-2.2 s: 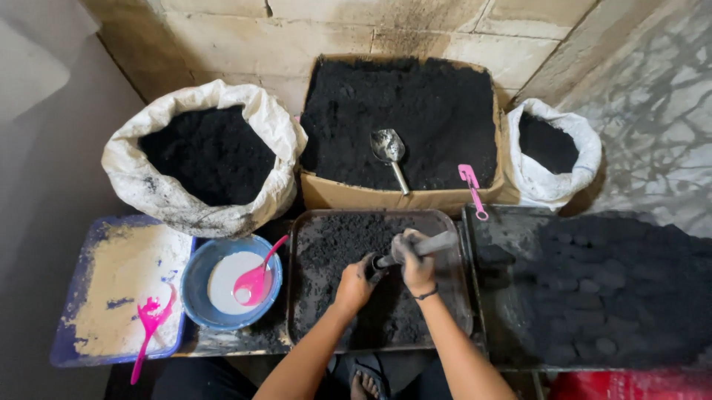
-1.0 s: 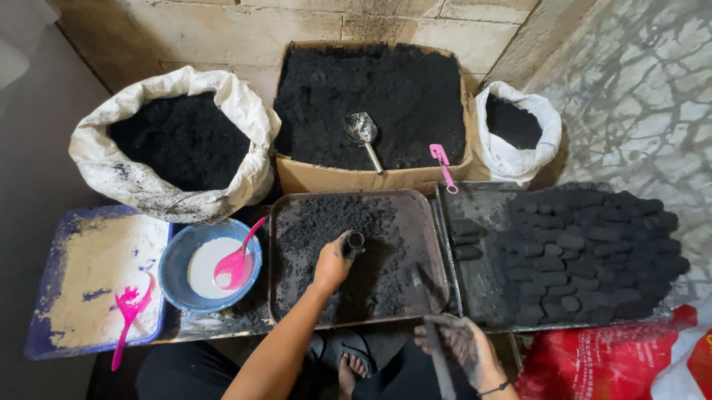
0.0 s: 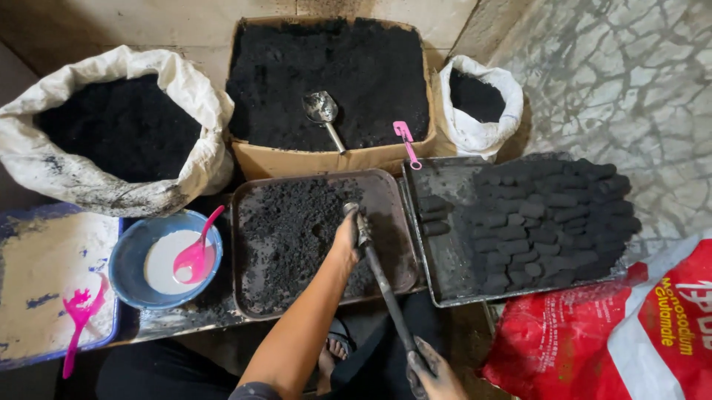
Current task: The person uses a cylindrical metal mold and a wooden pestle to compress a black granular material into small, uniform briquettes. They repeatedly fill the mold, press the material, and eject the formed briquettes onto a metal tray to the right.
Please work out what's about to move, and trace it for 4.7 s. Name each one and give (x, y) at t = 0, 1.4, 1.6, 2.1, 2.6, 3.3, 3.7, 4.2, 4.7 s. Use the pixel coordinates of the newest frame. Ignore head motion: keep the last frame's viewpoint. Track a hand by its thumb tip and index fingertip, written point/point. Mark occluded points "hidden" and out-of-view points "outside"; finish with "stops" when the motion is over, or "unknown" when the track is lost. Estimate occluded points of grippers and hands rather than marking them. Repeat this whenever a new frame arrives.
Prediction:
cylindrical metal mold: (357, 224) (365, 239) (365, 243) (388, 265) (312, 245) (268, 262) stops
long gray wooden pestle: (395, 313) (391, 322) (391, 326) (407, 330) (358, 307) (327, 269) (331, 273) stops
black cylindrical briquette: hidden hidden hidden (375, 231) (376, 229) (376, 229) (374, 228) (366, 225) (335, 229)
left hand: (357, 208)/(361, 217) (368, 228)/(365, 240) (368, 232)/(363, 244) (393, 252)/(396, 263) (310, 229)/(314, 233) (268, 260)/(251, 262) (272, 265)/(231, 267) (329, 227)/(327, 222) (344, 224)/(334, 218)
right hand: (410, 354)/(406, 338) (394, 340)/(379, 333) (393, 336)/(377, 332) (399, 316)/(386, 314) (363, 329)/(361, 315) (348, 281)/(345, 266) (363, 233)/(384, 225) (348, 225)/(355, 212) (341, 228)/(342, 215)

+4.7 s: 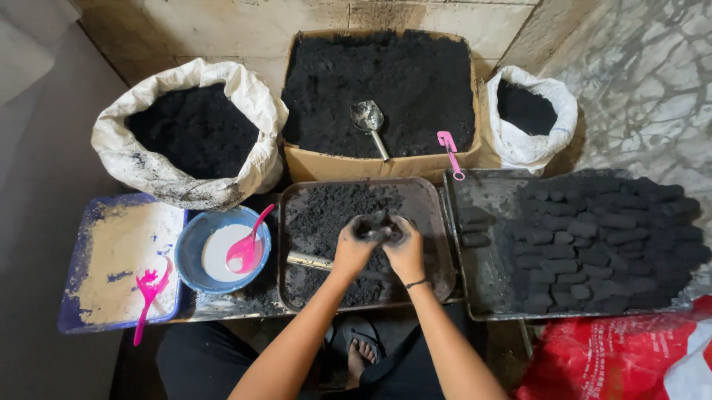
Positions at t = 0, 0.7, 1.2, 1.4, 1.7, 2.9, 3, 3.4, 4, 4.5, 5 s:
cylindrical metal mold: (310, 262) (310, 262) (310, 262) (310, 262) (310, 262) (320, 248) (314, 231) (321, 219) (359, 225) (364, 229) (364, 229)
long gray wooden pestle: (375, 277) (375, 277) (375, 277) (375, 277) (375, 277) (374, 270) (368, 258) (411, 231) (428, 239) (423, 243) (423, 243)
black cylindrical briquette: (379, 232) (382, 229) (417, 240) (472, 240) (480, 231) (475, 217) stops
left hand: (389, 228)/(380, 222) (364, 223)/(339, 224) (390, 231)/(372, 235) (385, 241)/(379, 243) (349, 242)/(341, 248) (306, 251)/(325, 240) (300, 234)/(315, 224) (323, 238)/(321, 208) (361, 234)/(363, 211) (359, 240)/(360, 206) (340, 284)/(316, 235)
right hand: (384, 232)/(386, 219) (374, 242)/(386, 206) (399, 246)/(427, 222) (450, 241)/(482, 231) (464, 236)/(497, 227) (388, 283)/(393, 263) (390, 272)/(396, 265) (420, 249)/(429, 252) (422, 257)/(435, 258) (404, 259)/(430, 250) (364, 298)/(378, 249)

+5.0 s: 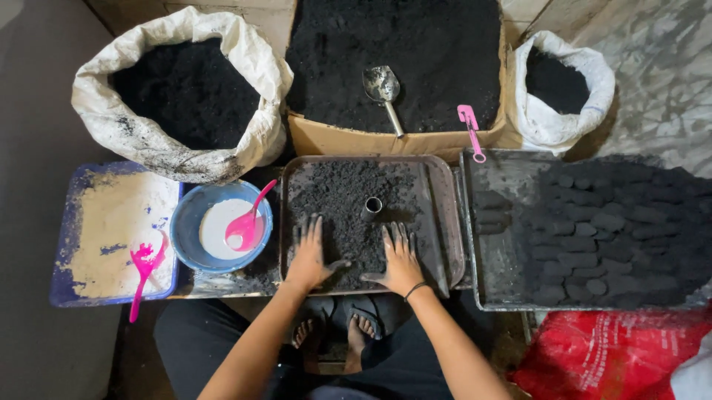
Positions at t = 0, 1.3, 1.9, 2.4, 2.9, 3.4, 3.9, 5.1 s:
left hand: (344, 267)/(320, 214) (366, 204)/(372, 208) (324, 216)/(321, 225) (331, 222)/(320, 213) (346, 290)/(334, 226) (336, 268)/(330, 221) (310, 287)/(325, 223) (322, 284)/(329, 218)
right hand: (367, 281)/(385, 230) (379, 219)/(395, 208) (380, 214)/(390, 211) (371, 222)/(399, 194) (363, 289)/(378, 231) (378, 251)/(383, 229) (405, 286)/(388, 235) (380, 271)/(380, 228)

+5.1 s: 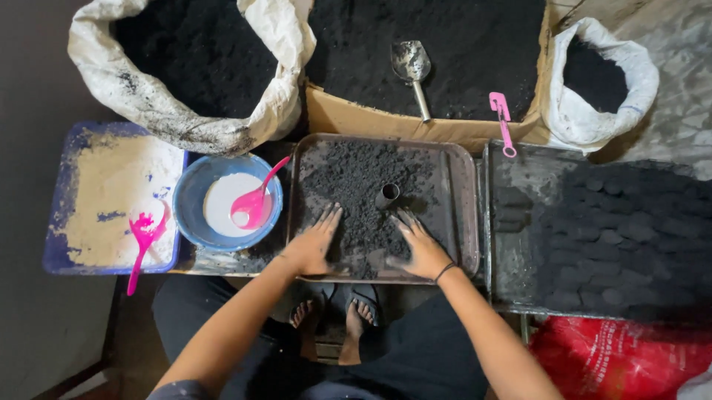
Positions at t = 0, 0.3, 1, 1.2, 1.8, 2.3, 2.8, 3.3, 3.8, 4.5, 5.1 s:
left hand: (331, 275)/(343, 206) (332, 273)/(343, 209) (357, 252)/(343, 209) (350, 250)/(340, 209) (346, 237)/(345, 210) (335, 244)/(339, 219) (348, 207)/(335, 200) (360, 169)/(360, 172) (368, 175)/(376, 179) (391, 200)/(386, 182) (394, 203)/(390, 184)
right hand: (391, 265)/(394, 220) (376, 285)/(385, 216) (363, 256)/(389, 211) (369, 246)/(389, 209) (387, 236)/(392, 215) (387, 250)/(389, 226) (403, 209)/(411, 208) (409, 166)/(413, 162) (417, 181)/(405, 166) (399, 203)/(395, 176) (398, 199)/(394, 180)

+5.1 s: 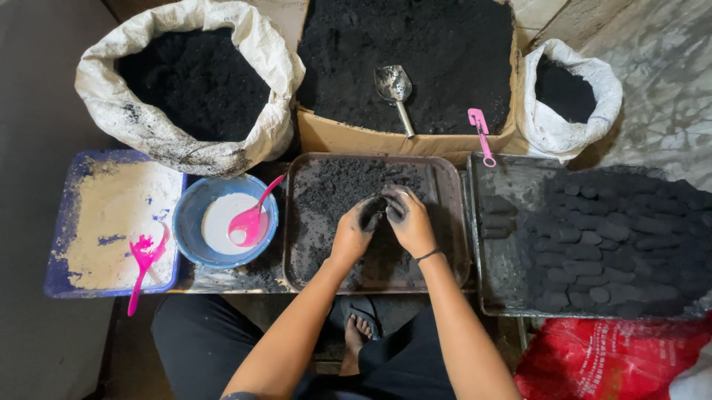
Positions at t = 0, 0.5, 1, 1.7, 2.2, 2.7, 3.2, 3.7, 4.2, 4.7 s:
long gray wooden pestle: (441, 230) (441, 230) (441, 230) (441, 230) (441, 230) (441, 230) (440, 234) (464, 200) (465, 181) (421, 174)
left hand: (384, 213)/(380, 196) (357, 247)/(343, 209) (345, 267)/(348, 232) (370, 179)/(366, 190) (365, 204)/(357, 195) (384, 219)/(379, 192) (376, 222)/(379, 203) (381, 219)/(377, 198) stops
right hand: (389, 210)/(384, 192) (375, 243)/(404, 213) (388, 264)/(379, 246) (393, 204)/(392, 188) (395, 200)/(392, 187) (400, 201)/(402, 192) (452, 260)/(440, 255) (453, 199)/(456, 208) (471, 159)/(461, 175) (414, 156)/(414, 160)

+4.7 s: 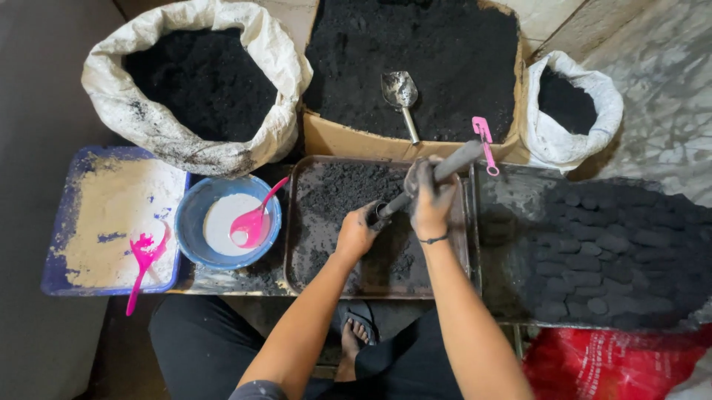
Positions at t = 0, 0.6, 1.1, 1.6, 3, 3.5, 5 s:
long gray wooden pestle: (431, 179) (413, 184) (413, 187) (422, 186) (410, 181) (426, 196) (406, 194)
right hand: (423, 162)/(422, 165) (394, 171)/(399, 189) (397, 176)/(403, 196) (409, 159)/(414, 190) (394, 172)/(399, 188) (404, 177)/(407, 203) (385, 180)/(391, 206)

